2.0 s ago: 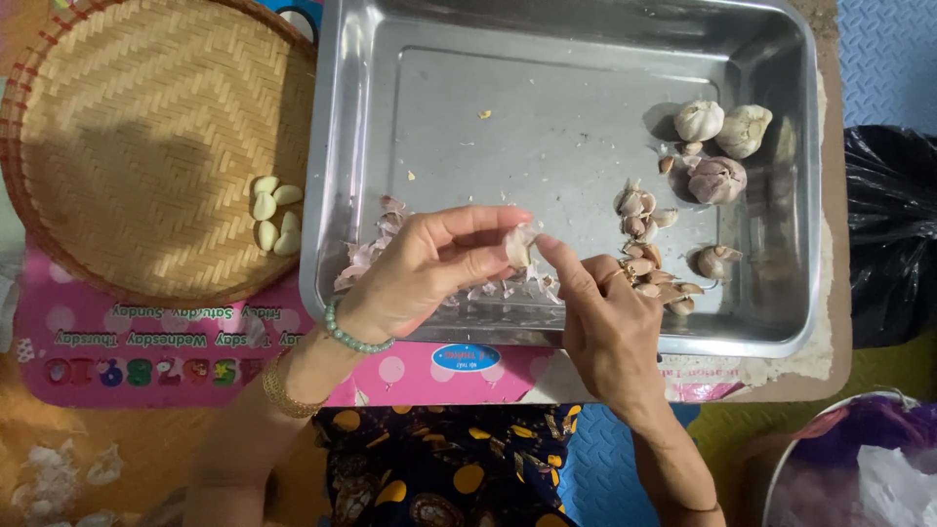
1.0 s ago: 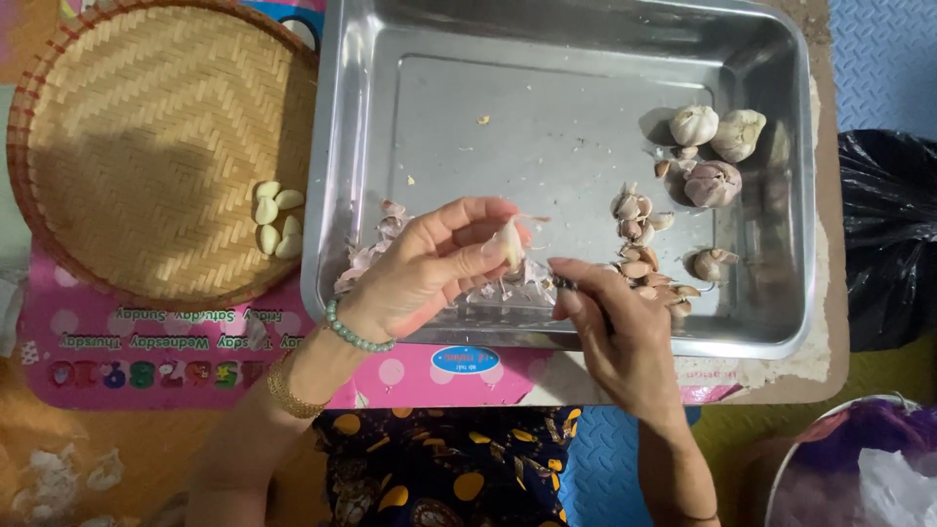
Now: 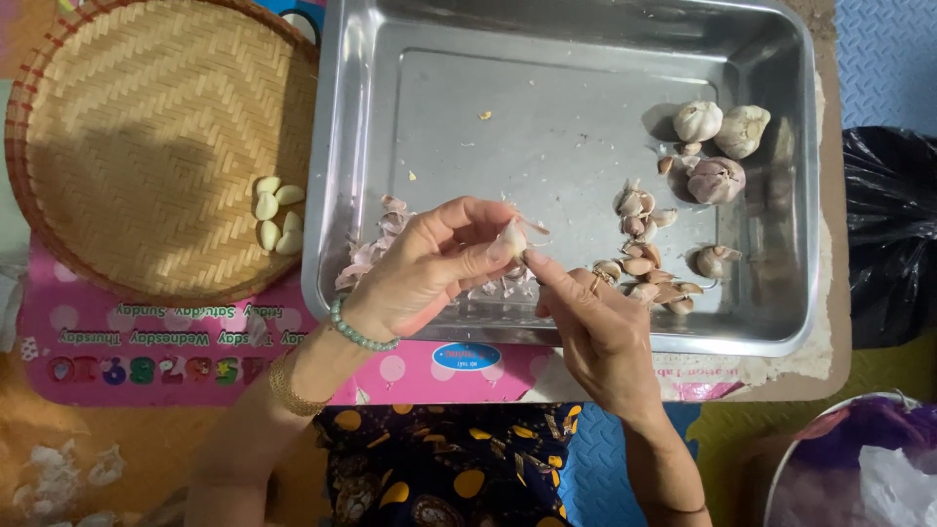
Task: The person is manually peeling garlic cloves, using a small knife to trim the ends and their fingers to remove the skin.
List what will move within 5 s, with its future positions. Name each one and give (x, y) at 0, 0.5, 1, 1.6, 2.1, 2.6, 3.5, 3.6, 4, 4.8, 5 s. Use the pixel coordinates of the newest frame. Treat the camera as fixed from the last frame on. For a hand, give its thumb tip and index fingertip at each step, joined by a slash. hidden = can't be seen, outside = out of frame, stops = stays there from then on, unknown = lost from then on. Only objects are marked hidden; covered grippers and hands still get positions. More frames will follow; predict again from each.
garlic clove: (511, 242) (515, 248) (523, 277) (512, 232) stops
small dark-handled knife: hidden hidden hidden (553, 276) (540, 272) (549, 264) (564, 251) (564, 256) (549, 267) hidden hidden
left hand: (508, 242)/(514, 214) (507, 244)/(518, 221) (515, 271)/(531, 245) (502, 231)/(518, 198) (504, 233)/(518, 202) (505, 238)/(519, 207) (499, 239)/(514, 210) (497, 233)/(511, 206) (496, 230)/(507, 203) (498, 234)/(501, 212) (497, 236)/(500, 213)
right hand: (550, 291)/(526, 254) (577, 275)/(541, 240) (604, 239)/(568, 195) (561, 286)/(550, 250) (552, 283)/(528, 240) (552, 281)/(525, 243) (566, 263)/(565, 237) (564, 270)/(579, 248) (560, 284)/(543, 243) (549, 280)/(523, 240) (555, 277)/(524, 240)

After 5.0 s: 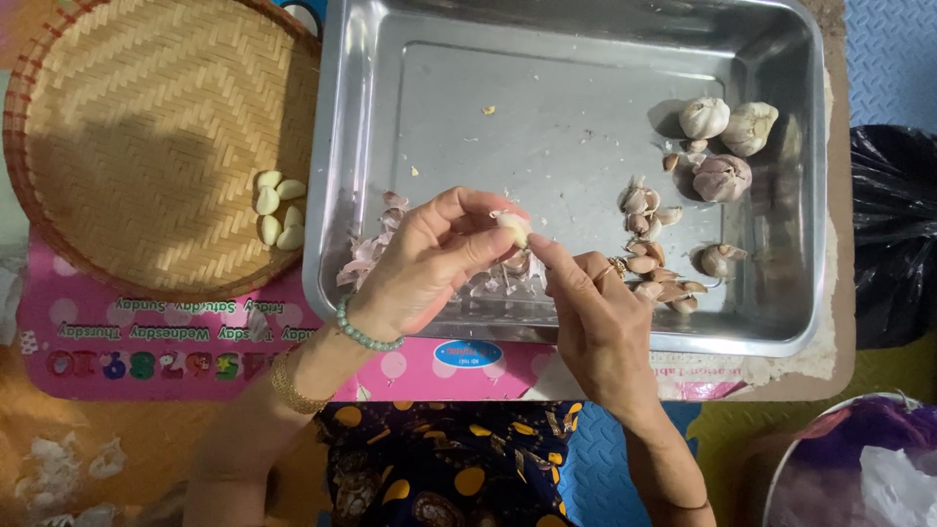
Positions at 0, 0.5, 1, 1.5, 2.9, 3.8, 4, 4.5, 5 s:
garlic clove: (514, 228) (515, 237) (520, 254) (514, 232) (516, 249) (527, 263) (516, 244) stops
small dark-handled knife: hidden hidden (603, 236) hidden hidden hidden (561, 260) hidden hidden
left hand: (503, 232)/(506, 208) (507, 239)/(517, 213) (517, 255)/(535, 211) (510, 240)/(514, 204) (508, 248)/(521, 227) (520, 265)/(539, 226) (510, 250)/(517, 214) stops
right hand: (561, 274)/(530, 237) (568, 281)/(533, 248) (614, 248)/(594, 201) (561, 287)/(544, 244) (576, 273)/(552, 237) (581, 261)/(550, 217) (563, 275)/(556, 247) (568, 290)/(552, 237) (561, 288)/(540, 241)

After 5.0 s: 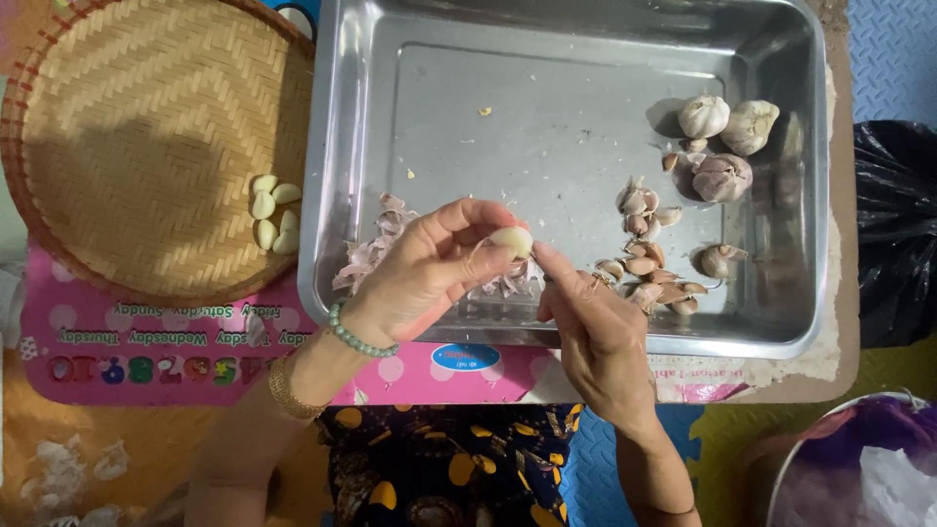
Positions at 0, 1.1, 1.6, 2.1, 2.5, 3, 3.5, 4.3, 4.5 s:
garlic clove: (511, 240) (515, 258) (500, 252) (510, 259) (518, 259) (509, 238) (506, 253) (511, 252) (515, 250)
small dark-handled knife: hidden hidden hidden hidden hidden (571, 261) (540, 284) (574, 267) (559, 283)
left hand: (507, 248)/(512, 217) (514, 266)/(523, 233) (510, 265)/(511, 233) (518, 281)/(517, 240) (519, 268)/(528, 236) (503, 237)/(513, 209) (504, 250)/(505, 224) (501, 247)/(509, 226) (502, 240)/(515, 224)
right hand: (558, 290)/(537, 243) (576, 285)/(552, 244) (563, 284)/(534, 248) (580, 270)/(553, 233) (601, 261)/(577, 223) (573, 273)/(580, 247) (551, 297)/(526, 254) (587, 281)/(563, 239) (562, 294)/(557, 252)

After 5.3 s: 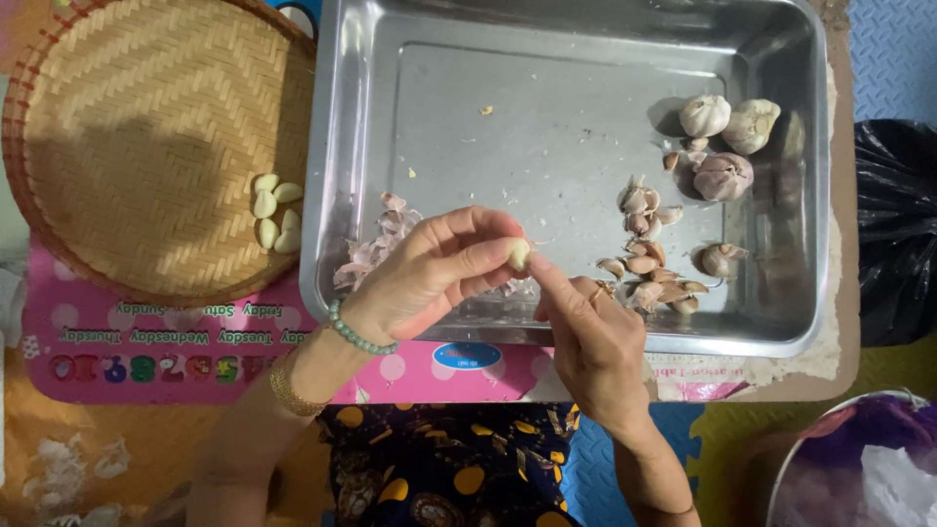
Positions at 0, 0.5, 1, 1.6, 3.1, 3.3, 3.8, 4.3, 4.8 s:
garlic clove: (518, 253) (523, 264) (518, 263) (519, 263) (523, 271) (524, 271) (526, 289) (522, 261) (523, 260)
small dark-handled knife: hidden hidden hidden (572, 280) (566, 302) (560, 295) (587, 269) (574, 282) (556, 294)
left hand: (504, 239)/(521, 229) (512, 253)/(526, 239) (523, 282)/(528, 238) (524, 290)/(525, 237) (527, 301)/(530, 243) (527, 299)/(531, 247) (523, 314)/(536, 254) (513, 263)/(529, 227) (509, 263)/(526, 229)
right hand: (554, 290)/(531, 254) (574, 283)/(549, 243) (573, 290)/(548, 251) (583, 290)/(565, 251) (567, 311)/(565, 248) (557, 310)/(540, 275) (594, 280)/(572, 249) (581, 294)/(570, 252) (556, 310)/(547, 264)

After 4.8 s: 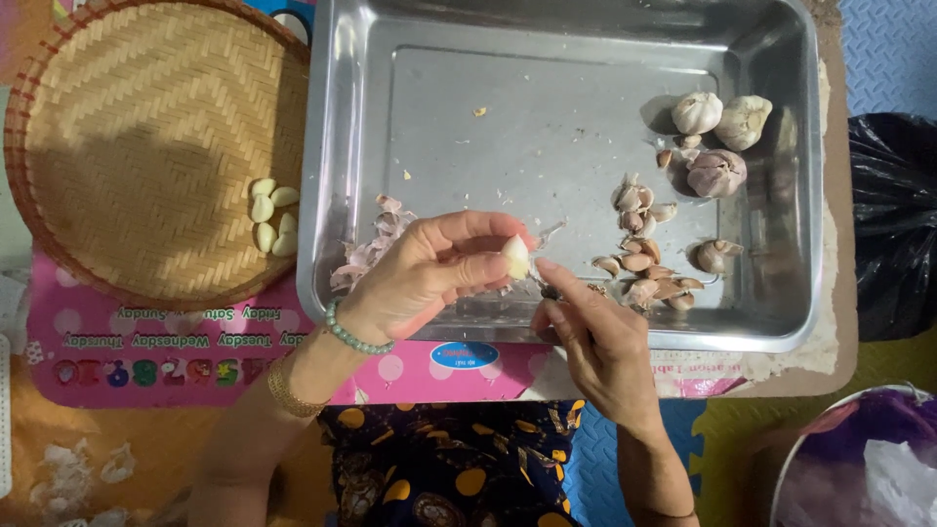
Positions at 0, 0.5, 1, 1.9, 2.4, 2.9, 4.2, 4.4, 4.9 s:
left hand: (502, 261)/(518, 226) (503, 257)/(515, 226) (499, 256)/(512, 228) (501, 257)/(513, 226) (505, 259)/(512, 229) (501, 257)/(514, 223) (518, 272)/(526, 236) (521, 271)/(526, 239) (516, 266)/(527, 245)

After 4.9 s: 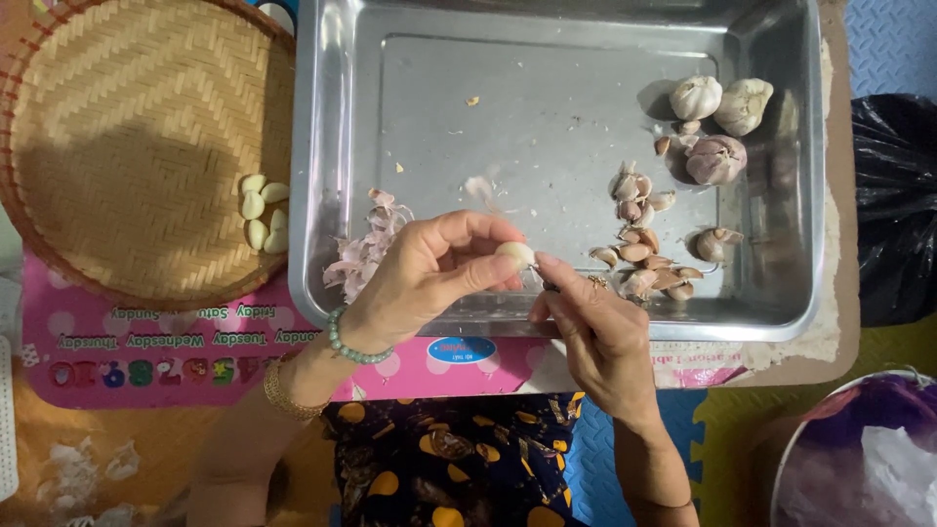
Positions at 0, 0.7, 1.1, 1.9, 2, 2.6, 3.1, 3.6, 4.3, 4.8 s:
small dark-handled knife: (549, 284) (551, 279) (550, 280) (571, 276) (571, 277) (577, 280) (552, 299) (552, 296) hidden hidden
left hand: (509, 262)/(520, 240) (515, 269)/(521, 248) (508, 257)/(523, 226) (514, 282)/(519, 241) (518, 289)/(519, 244) (528, 304)/(517, 254) (533, 298)/(522, 250) (522, 272)/(529, 239) (521, 271)/(532, 241) (515, 270)/(532, 237)
right hand: (552, 300)/(536, 257) (563, 289)/(542, 252) (555, 291)/(534, 258) (573, 291)/(557, 247) (573, 293)/(555, 260) (578, 292)/(565, 259) (548, 313)/(542, 264) (551, 308)/(546, 258) (561, 296)/(547, 260) (574, 294)/(554, 257)

